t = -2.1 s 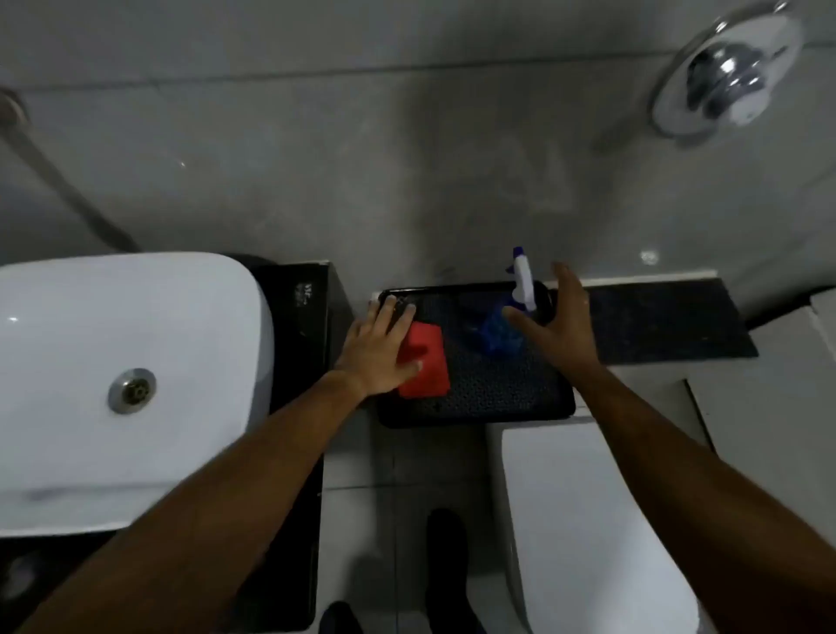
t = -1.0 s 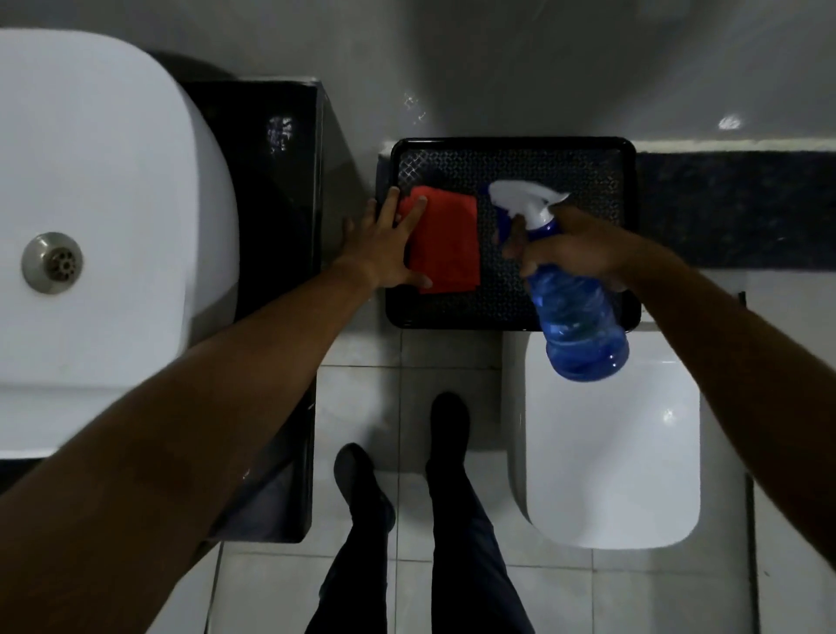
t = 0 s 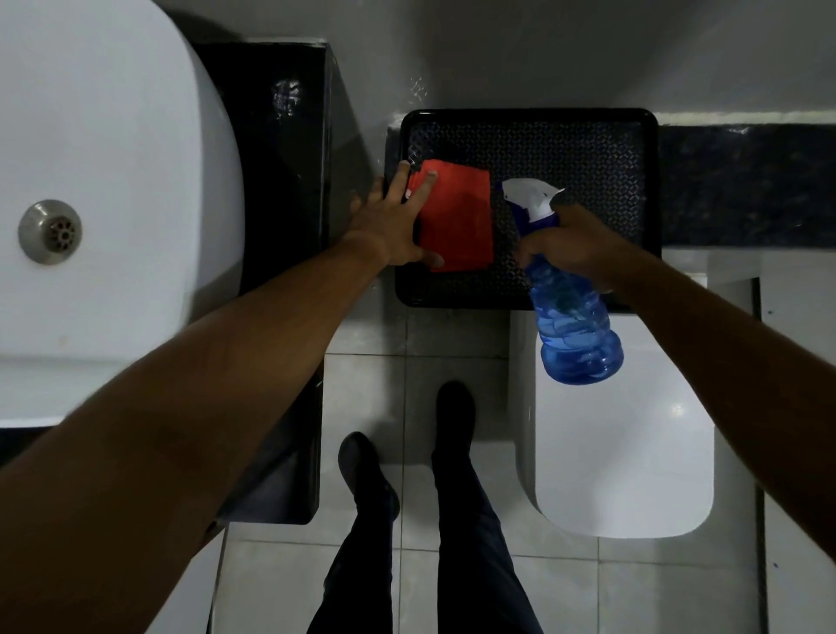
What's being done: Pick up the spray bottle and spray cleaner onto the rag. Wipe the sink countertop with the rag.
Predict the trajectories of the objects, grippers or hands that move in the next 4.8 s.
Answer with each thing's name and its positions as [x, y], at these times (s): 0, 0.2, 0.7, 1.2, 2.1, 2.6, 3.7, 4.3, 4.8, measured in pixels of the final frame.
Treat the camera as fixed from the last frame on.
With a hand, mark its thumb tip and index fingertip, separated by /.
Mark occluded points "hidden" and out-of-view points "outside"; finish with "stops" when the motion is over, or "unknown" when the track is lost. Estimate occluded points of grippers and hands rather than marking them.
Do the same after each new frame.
blue spray bottle: [564, 294] [571, 288] [578, 337] [564, 335] [557, 341] [602, 219] [605, 154] stops
red rag: [453, 216] [453, 216] [453, 216] [453, 216] [453, 216] [453, 216] [452, 215] [333, 18] [263, 75]
left hand: [441, 269]/[431, 170] [441, 268]/[431, 170] [442, 267]/[430, 171] [441, 267]/[430, 170] [441, 268]/[429, 169] [442, 267]/[430, 169] [442, 268]/[430, 169] [320, 155]/[253, 37] [265, 193]/[163, 60]
right hand: [518, 263]/[520, 253] [527, 254]/[526, 244] [532, 303]/[534, 291] [524, 300]/[518, 285] [509, 301]/[512, 284] [586, 175]/[596, 155] [467, 207]/[491, 198] [339, 64]/[350, 18] [258, 131]/[221, 81]

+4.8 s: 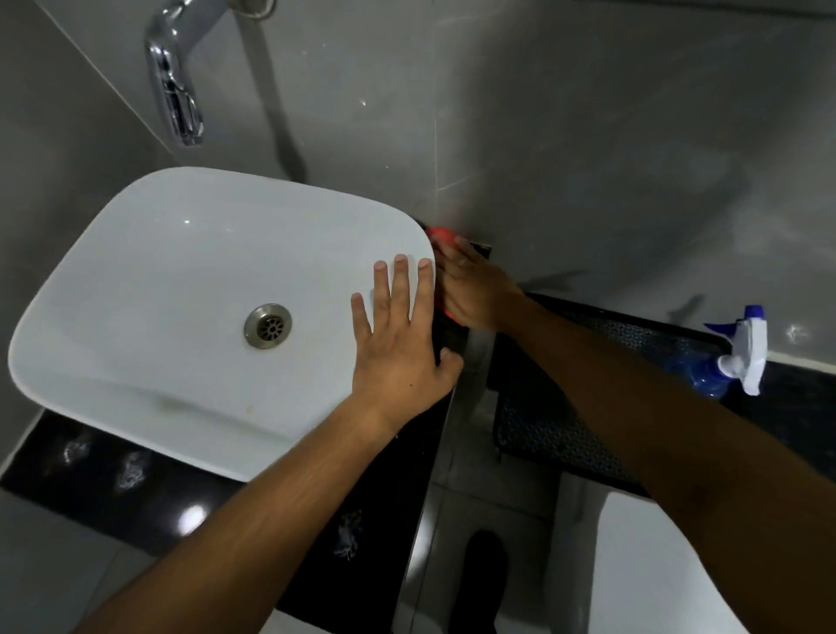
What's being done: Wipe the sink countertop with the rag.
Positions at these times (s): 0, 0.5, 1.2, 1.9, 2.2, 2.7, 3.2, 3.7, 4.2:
red rag: [448, 261] [442, 253] [397, 453] [415, 481] [468, 286] [449, 364] [359, 509] [314, 590] [355, 526]
left hand: [448, 348]/[422, 262] [443, 313]/[416, 262] [332, 383]/[321, 325] [346, 419]/[340, 346] [345, 407]/[340, 342] [344, 397]/[340, 340] [332, 395]/[333, 342] [233, 536]/[255, 517] [392, 560]/[390, 497]
right hand: [433, 295]/[418, 258] [439, 280]/[417, 248] [402, 483]/[383, 444] [393, 499]/[433, 460] [453, 302]/[485, 280] [421, 396]/[430, 354] [311, 510]/[351, 465] [323, 567]/[346, 522] [266, 439]/[273, 405]

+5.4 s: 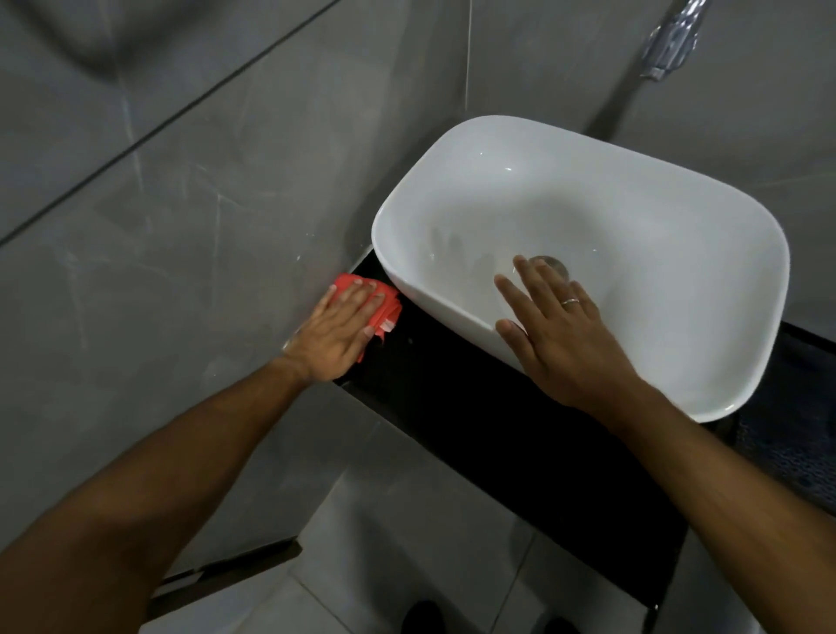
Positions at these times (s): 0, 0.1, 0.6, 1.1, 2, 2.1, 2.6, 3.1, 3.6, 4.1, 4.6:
red rag: [366, 309] [365, 301] [356, 311] [367, 335] [337, 330] [338, 331] [456, 417] [649, 547] [644, 533] [691, 503] [725, 340]
left hand: [367, 327]/[375, 294] [365, 321]/[373, 289] [354, 334]/[364, 299] [372, 361]/[377, 325] [332, 351]/[340, 317] [335, 348]/[341, 316] [469, 439]/[472, 405] [692, 590]/[679, 527] [714, 357]/[713, 311] [720, 368]/[704, 315] [723, 366]/[709, 313]
right hand: [504, 320]/[502, 275] [503, 319]/[499, 277] [507, 318]/[503, 275] [502, 319]/[501, 275] [508, 320]/[507, 275] [515, 320]/[512, 276] [679, 315]/[652, 289] [770, 461]/[765, 417] [569, 564]/[597, 498] [623, 474]/[677, 445] [718, 339]/[766, 327]

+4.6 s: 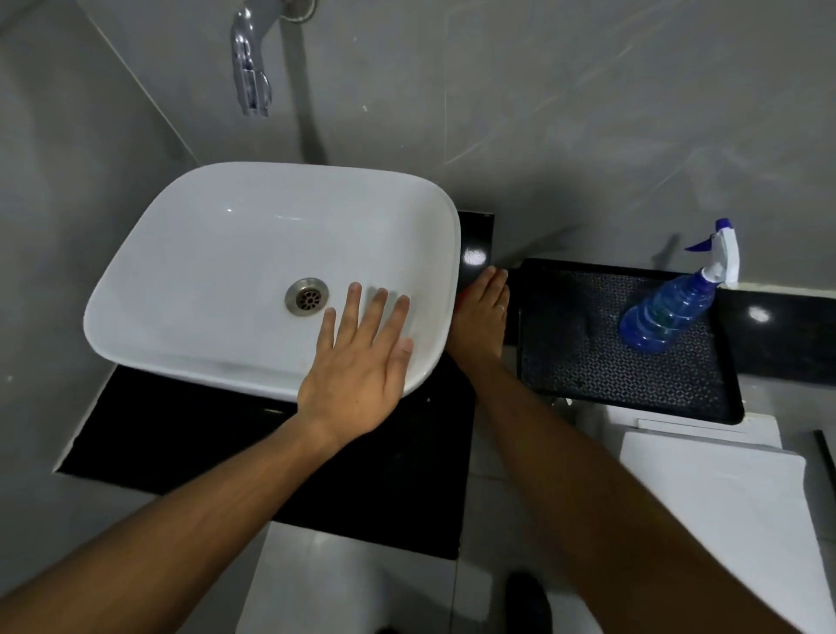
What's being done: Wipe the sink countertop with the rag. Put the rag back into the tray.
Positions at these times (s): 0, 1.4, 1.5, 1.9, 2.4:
red rag: [468, 298] [394, 480] [396, 488] [424, 574] [562, 400]
left hand: [403, 338]/[398, 293] [397, 335]/[392, 295] [381, 326]/[380, 292] [350, 508]/[368, 587] [555, 385]/[542, 374]
right hand: [459, 300]/[493, 276] [368, 545]/[346, 499] [372, 553]/[346, 511] [448, 535]/[422, 517] [596, 366]/[586, 362]

